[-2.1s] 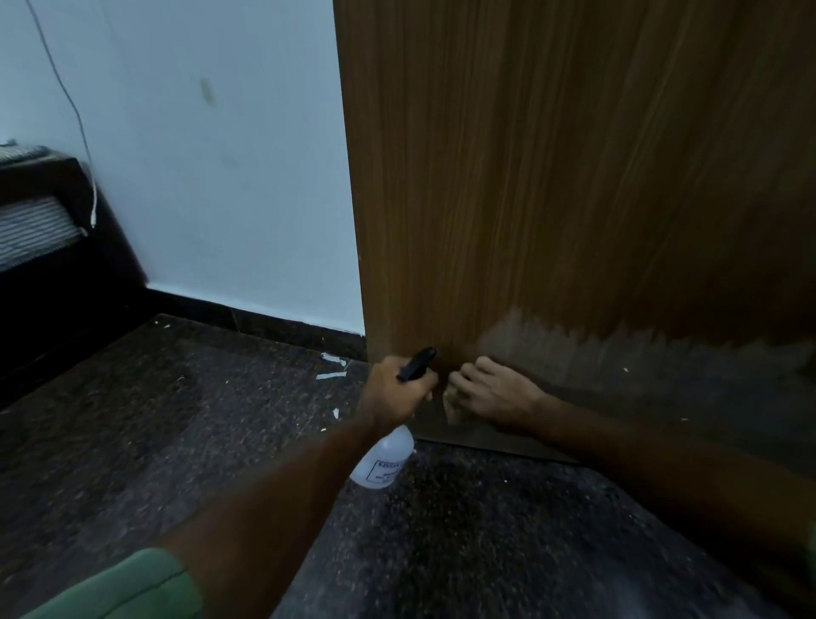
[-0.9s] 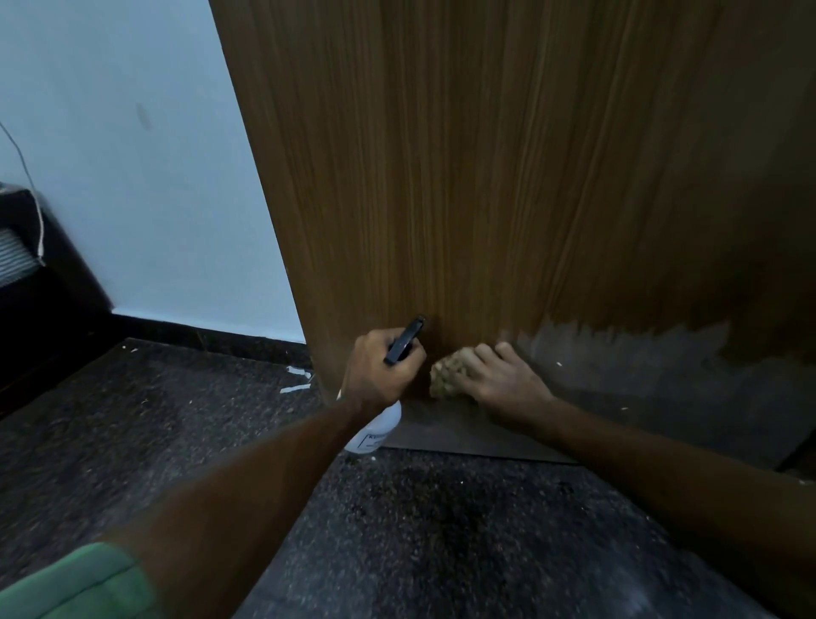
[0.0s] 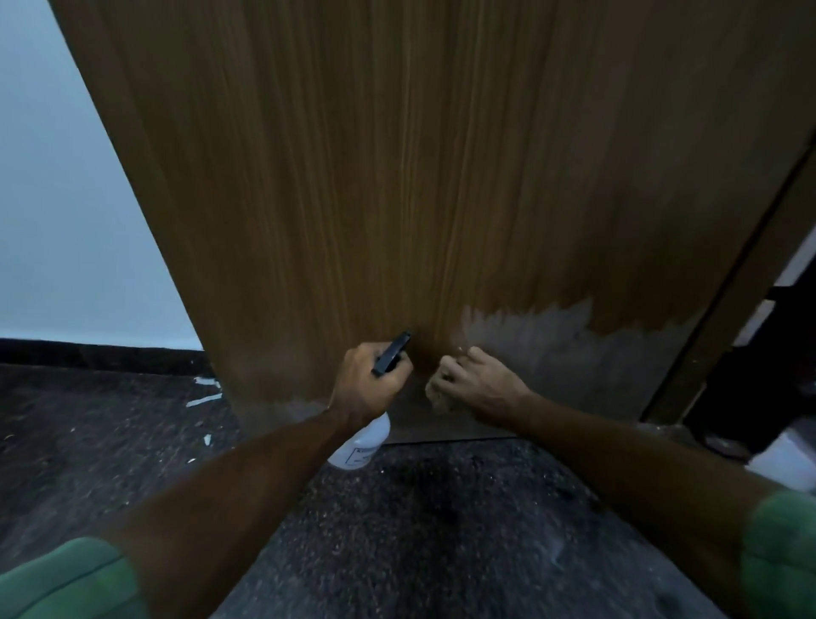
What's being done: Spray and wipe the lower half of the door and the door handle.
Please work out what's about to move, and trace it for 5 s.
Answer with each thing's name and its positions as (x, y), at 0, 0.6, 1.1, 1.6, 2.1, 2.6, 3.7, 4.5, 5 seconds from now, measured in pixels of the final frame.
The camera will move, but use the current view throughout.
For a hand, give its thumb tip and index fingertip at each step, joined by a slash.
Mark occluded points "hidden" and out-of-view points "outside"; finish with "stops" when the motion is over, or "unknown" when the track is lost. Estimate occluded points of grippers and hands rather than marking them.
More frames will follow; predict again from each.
white spray bottle with black nozzle: (366, 428) (405, 410) (437, 407) (462, 398) (493, 400) (511, 404) (594, 408) (567, 437) (555, 437)
beige checked cloth: (442, 389) (463, 316) (497, 315) (516, 342) (535, 374) (564, 356) (662, 334) (645, 402) (623, 407)
left hand: (405, 355)/(395, 378) (442, 341)/(428, 361) (473, 338)/(457, 360) (509, 327)/(487, 348) (536, 335)/(520, 356) (559, 345)/(542, 362) (644, 347)/(628, 365) (636, 408)/(618, 413) (611, 405)/(593, 412)
right hand: (456, 379)/(445, 372) (477, 325)/(468, 312) (512, 330)/(508, 316) (527, 352)/(520, 343) (552, 381)/(544, 371) (580, 366)/(568, 349) (686, 349)/(674, 331) (657, 400)/(639, 381) (648, 421)/(627, 396)

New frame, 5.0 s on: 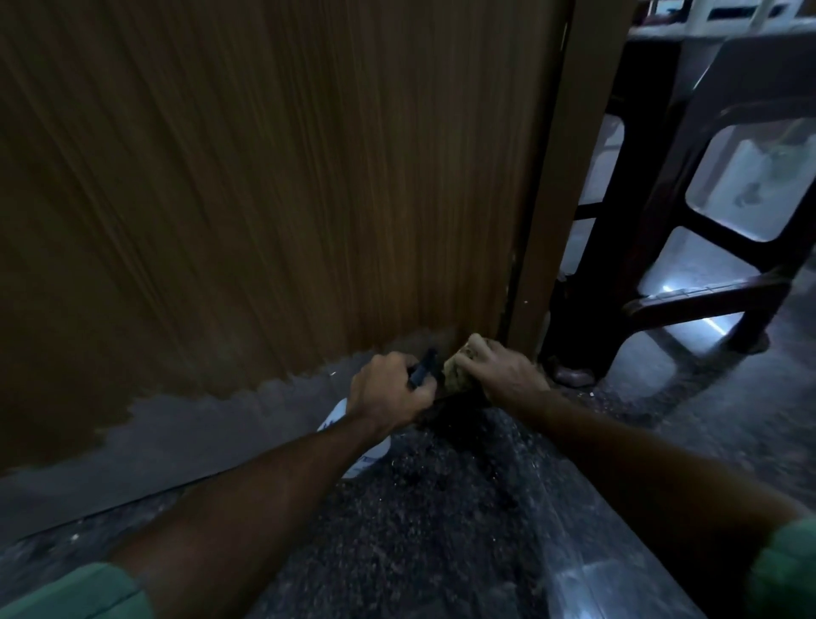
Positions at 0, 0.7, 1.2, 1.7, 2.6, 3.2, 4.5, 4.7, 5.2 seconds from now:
white spray bottle with black nozzle: (366, 435) (327, 447) (296, 474) (246, 487) (198, 520) (146, 521) outside outside outside
beige checked cloth: (462, 369) (408, 327) (386, 377) (375, 347) (326, 360) (269, 421) (91, 426) (160, 476) (106, 499)
left hand: (429, 378)/(408, 393) (381, 376)/(363, 392) (355, 398)/(334, 417) (325, 411)/(299, 429) (269, 435)/(247, 457) (216, 426)/(183, 454) (55, 498)/(32, 532) (25, 489)/(27, 513) (7, 526)/(9, 557)
right hand: (488, 377)/(462, 357) (436, 337)/(422, 319) (417, 392)/(383, 366) (396, 361)/(387, 327) (348, 371)/(337, 340) (288, 428)/(263, 415) (139, 435)/(103, 414) (193, 464)/(171, 461) (114, 489)/(120, 489)

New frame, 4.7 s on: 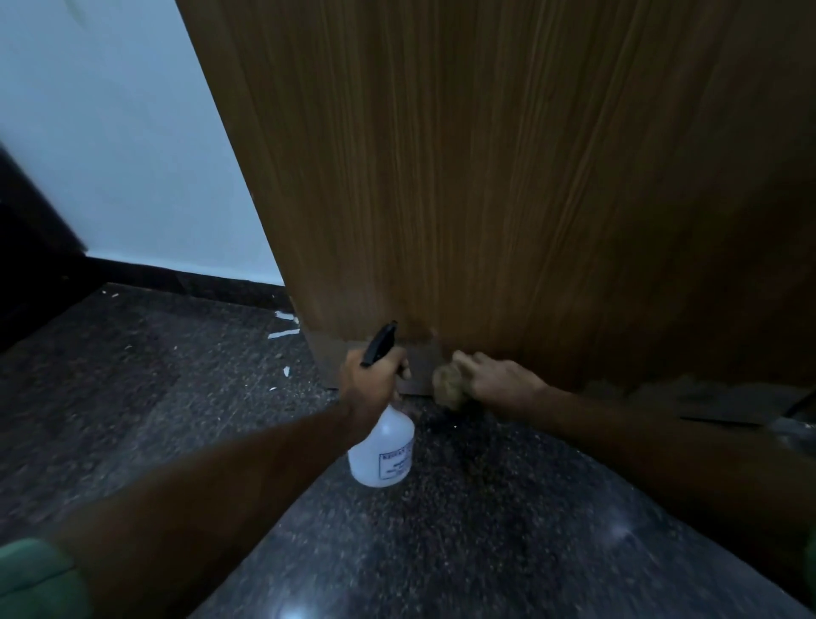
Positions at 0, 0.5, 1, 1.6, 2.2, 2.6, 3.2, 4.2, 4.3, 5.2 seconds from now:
white spray bottle with black nozzle: (381, 434) (351, 454) (308, 468) (275, 469) (253, 450) (254, 453) (281, 447) (398, 431) (420, 431) (601, 437)
beige checked cloth: (450, 384) (417, 385) (360, 350) (346, 376) (290, 327) (322, 384) (345, 386) (474, 381) (493, 383) (686, 399)
left hand: (400, 355)/(406, 373) (379, 377)/(381, 399) (360, 382)/(341, 406) (327, 386)/(307, 406) (281, 366)/(276, 392) (292, 377)/(278, 401) (313, 372)/(305, 394) (444, 367)/(437, 385) (466, 369)/(459, 386) (662, 385)/(654, 402)
right hand: (478, 385)/(458, 375) (430, 380)/(422, 382) (374, 367)/(364, 344) (355, 370)/(360, 378) (320, 345)/(298, 320) (334, 388)/(338, 389) (352, 375)/(366, 380) (469, 407)/(467, 395) (485, 410)/(479, 396) (695, 424)/(690, 418)

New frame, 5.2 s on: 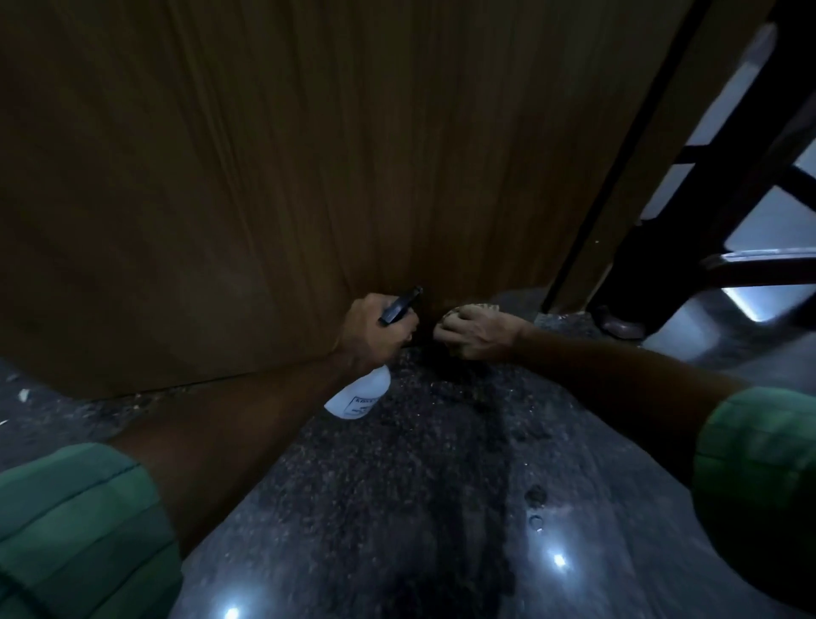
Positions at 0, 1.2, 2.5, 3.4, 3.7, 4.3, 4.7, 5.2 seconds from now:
white spray bottle with black nozzle: (363, 380) (349, 368) (104, 280) hidden hidden hidden hidden hidden
beige checked cloth: (462, 319) (403, 328) (425, 121) hidden hidden hidden hidden hidden
left hand: (412, 316)/(410, 333) (390, 292)/(388, 315) (359, 68)/(330, 92) unknown
right hand: (469, 340)/(468, 334) (431, 329)/(426, 324) (446, 175)/(435, 84) unknown

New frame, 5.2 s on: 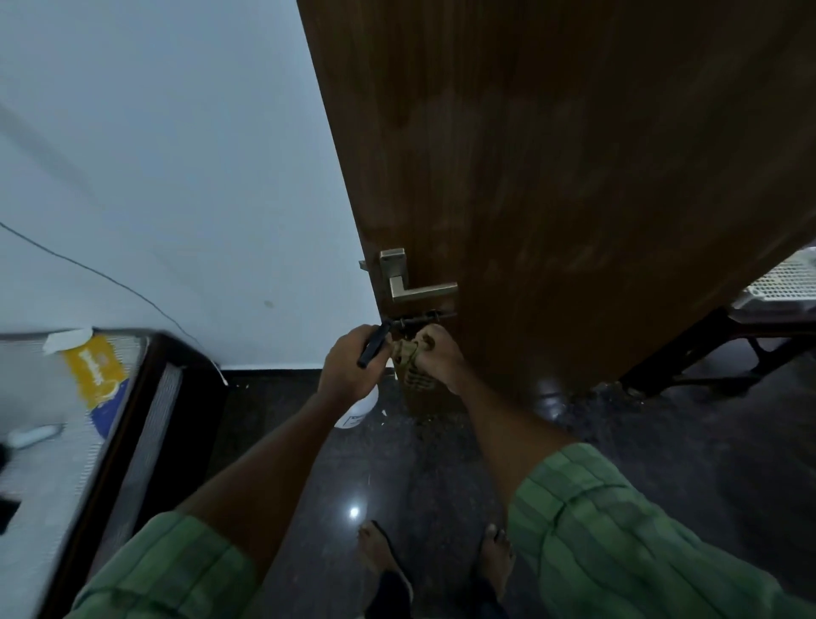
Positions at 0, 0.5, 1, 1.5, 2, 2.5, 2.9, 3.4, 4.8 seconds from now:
white spray bottle with black nozzle: (357, 397) (375, 405) (367, 415) (364, 402) (349, 386) (349, 380) (357, 385) (347, 381) (307, 340)
beige checked cloth: (413, 359) (435, 332) (452, 329) (409, 322) (404, 313) (427, 326) (430, 322) (405, 319) (374, 243)
left hand: (390, 341)/(388, 344) (399, 344)/(396, 348) (411, 363)/(408, 369) (394, 343)/(392, 354) (380, 330)/(377, 347) (374, 325)/(373, 341) (389, 330)/(389, 342) (375, 325)/(374, 339) (324, 274)/(325, 296)
right hand: (419, 354)/(415, 348) (447, 344)/(432, 321) (461, 337)/(458, 323) (403, 310)/(418, 305) (399, 314)/(407, 307) (444, 327)/(455, 319) (436, 321)/(448, 310) (407, 316)/(419, 308) (379, 241)/(388, 224)

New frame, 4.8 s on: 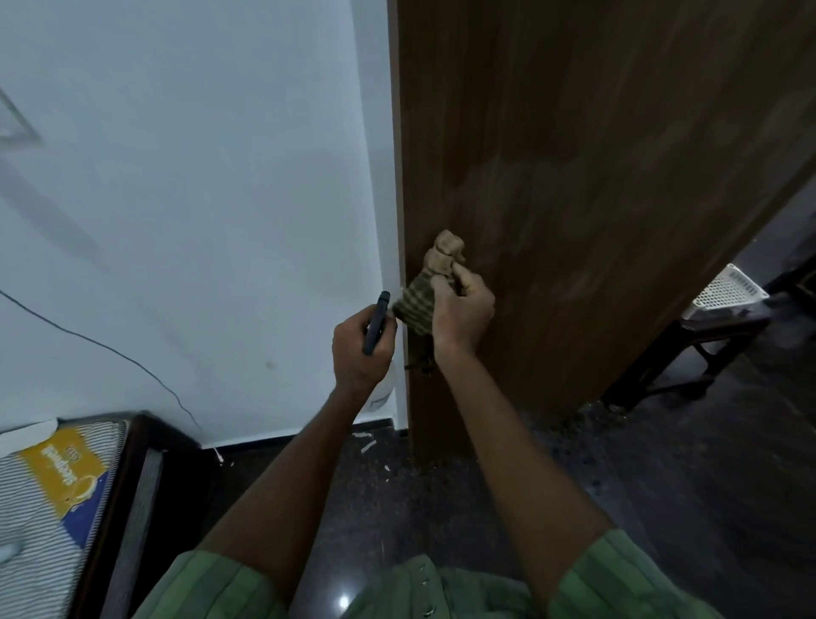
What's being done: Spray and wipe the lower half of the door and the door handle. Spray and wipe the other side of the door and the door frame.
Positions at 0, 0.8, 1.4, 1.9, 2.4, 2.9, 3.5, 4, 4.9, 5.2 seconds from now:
white spray bottle with black nozzle: (375, 379) (413, 438) outside outside outside outside outside outside outside hidden
beige checked cloth: (430, 283) (476, 362) (663, 521) outside outside outside outside outside hidden hidden
brown wooden door: (561, 204) (587, 245) (720, 335) outside outside outside outside outside outside outside
left hand: (387, 315)/(386, 336) (419, 370)/(422, 373) (605, 543)/(593, 572) outside outside outside outside outside unknown
right hand: (436, 281)/(440, 266) (481, 362)/(484, 348) (677, 549)/(672, 507) outside outside outside outside outside unknown

